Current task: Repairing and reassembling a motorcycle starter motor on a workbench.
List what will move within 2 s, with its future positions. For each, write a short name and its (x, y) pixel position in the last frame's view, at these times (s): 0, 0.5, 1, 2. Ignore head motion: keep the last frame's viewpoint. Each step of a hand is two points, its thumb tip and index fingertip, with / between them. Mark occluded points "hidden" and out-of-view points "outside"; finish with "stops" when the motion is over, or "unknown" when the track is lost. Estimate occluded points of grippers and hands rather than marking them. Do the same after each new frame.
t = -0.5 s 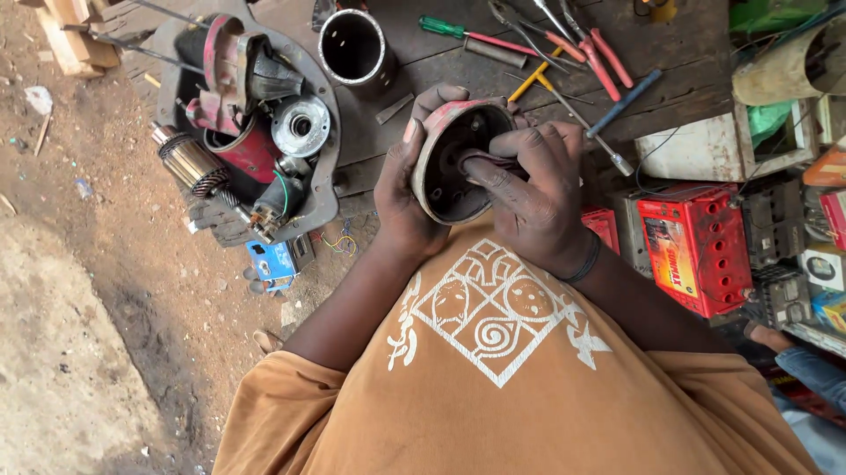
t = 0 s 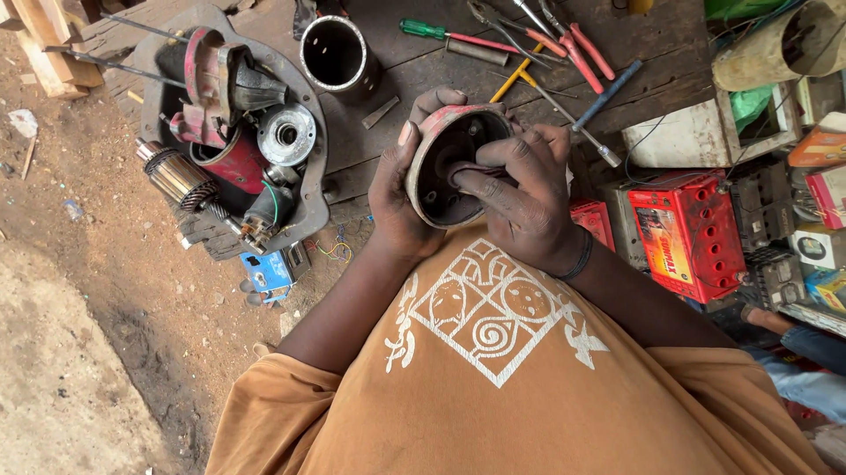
right hand: (476, 187)/(457, 175) (487, 187)/(462, 176) (478, 191)/(454, 182) (490, 174)/(466, 167)

